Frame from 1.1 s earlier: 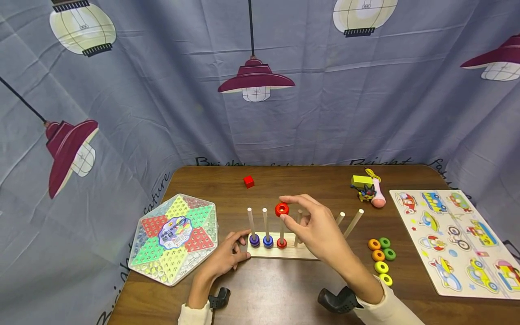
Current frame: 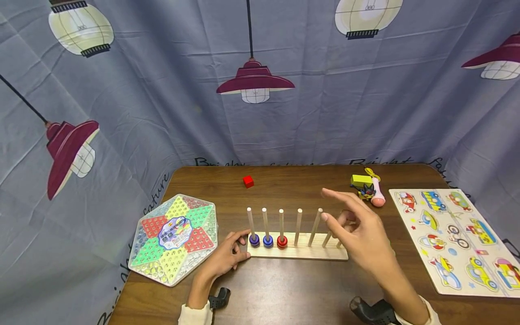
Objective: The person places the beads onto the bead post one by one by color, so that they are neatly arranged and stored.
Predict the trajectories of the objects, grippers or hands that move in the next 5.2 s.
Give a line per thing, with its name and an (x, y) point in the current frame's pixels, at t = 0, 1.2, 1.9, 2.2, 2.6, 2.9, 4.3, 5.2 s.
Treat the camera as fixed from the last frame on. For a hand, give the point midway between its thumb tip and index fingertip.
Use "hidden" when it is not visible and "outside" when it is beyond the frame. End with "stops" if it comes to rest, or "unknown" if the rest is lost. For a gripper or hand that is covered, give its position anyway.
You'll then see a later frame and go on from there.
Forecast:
yellow ring bead: hidden (384, 278) (388, 277) (400, 267) (400, 239) (391, 212) (300, 209) (295, 244)
right hand: (332, 203) (395, 271) (398, 276) (408, 264) (406, 237) (395, 212) (304, 208) (341, 205)

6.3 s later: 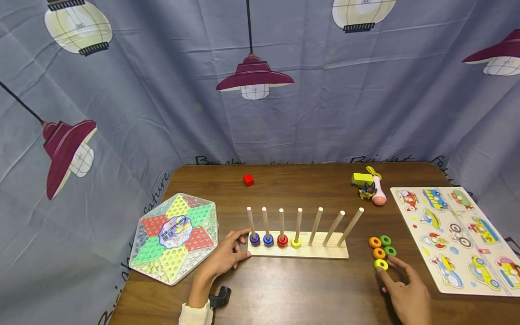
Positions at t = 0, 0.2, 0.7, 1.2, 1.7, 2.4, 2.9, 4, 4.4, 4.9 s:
yellow ring bead: (381, 265) (381, 264) (381, 264) (388, 262) (394, 236) (363, 196) (315, 201) (297, 240) stops
right hand: (391, 262) (390, 264) (389, 263) (395, 261) (400, 234) (368, 198) (320, 202) (308, 204) (343, 202) (398, 217)

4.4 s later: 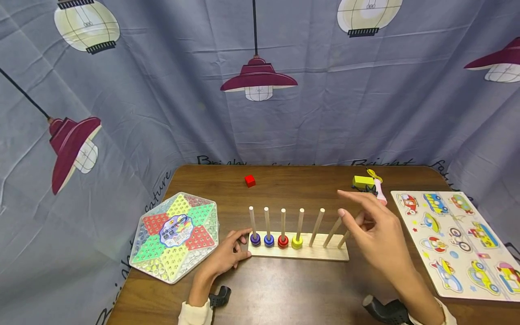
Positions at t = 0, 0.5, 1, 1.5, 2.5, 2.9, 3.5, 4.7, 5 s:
green ring bead: (390, 255) (390, 255) (390, 255) (391, 255) (391, 256) (400, 246) (386, 205) (324, 208) (311, 245)
right hand: (345, 203) (399, 220) (404, 244) (399, 254) (397, 254) (404, 243) (390, 204) (326, 207) (326, 205)

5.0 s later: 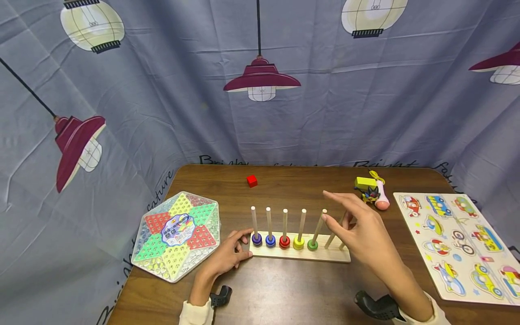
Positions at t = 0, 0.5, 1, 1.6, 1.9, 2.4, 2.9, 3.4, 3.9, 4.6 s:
green ring bead: (387, 245) (387, 245) (387, 245) (386, 246) (387, 248) (398, 236) (391, 208) (345, 204) (328, 207) (313, 242)
right hand: (328, 206) (366, 202) (403, 224) (391, 244) (391, 247) (402, 233) (396, 207) (348, 203) (332, 209) (337, 208)

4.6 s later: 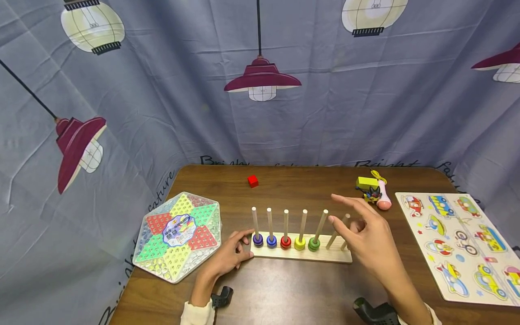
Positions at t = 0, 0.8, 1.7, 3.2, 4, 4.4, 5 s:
orange ring bead: (381, 259) (381, 259) (380, 260) (374, 207) (349, 213) (349, 214) (327, 246)
right hand: (338, 209) (397, 234) (385, 258) (379, 207) (355, 213) (356, 213) (360, 213)

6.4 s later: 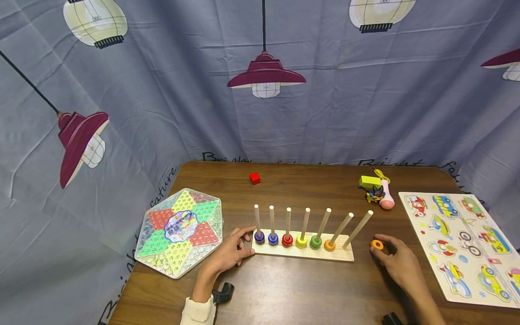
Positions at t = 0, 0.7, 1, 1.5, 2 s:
orange ring bead: (377, 245) (389, 220) (395, 206) (364, 208) (353, 213)
right hand: (379, 242) (392, 217) (397, 204) (366, 207) (355, 212)

